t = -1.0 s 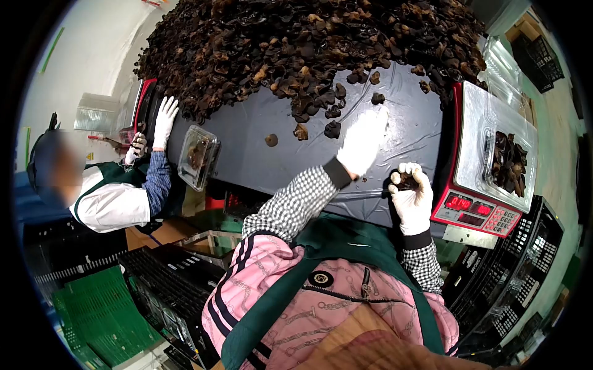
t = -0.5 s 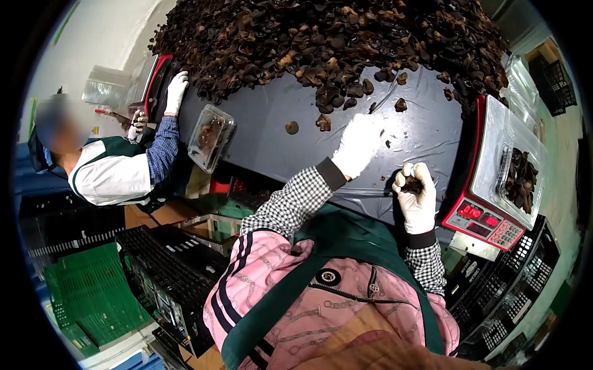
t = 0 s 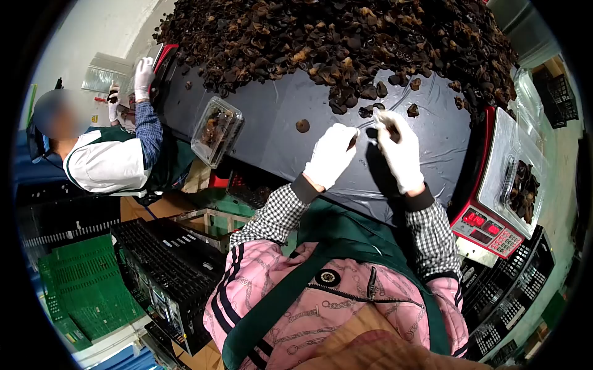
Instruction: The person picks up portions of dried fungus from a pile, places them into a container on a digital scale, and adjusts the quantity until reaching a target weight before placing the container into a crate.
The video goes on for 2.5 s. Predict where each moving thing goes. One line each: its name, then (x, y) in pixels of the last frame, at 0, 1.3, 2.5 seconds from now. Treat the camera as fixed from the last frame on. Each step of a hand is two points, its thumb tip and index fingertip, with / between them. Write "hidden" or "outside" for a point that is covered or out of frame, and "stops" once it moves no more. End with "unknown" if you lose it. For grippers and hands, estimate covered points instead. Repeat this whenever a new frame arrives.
handful of dark dried fungus: (393, 132) (532, 218) hidden
dark piece of dried fungus: (352, 142) (491, 139) (445, 128)
left hand: (353, 142)/(355, 133) (506, 157)/(512, 148) (455, 136)/(457, 130)
right hand: (380, 130)/(379, 116) (529, 208)/(538, 203) (555, 218)/(550, 205)

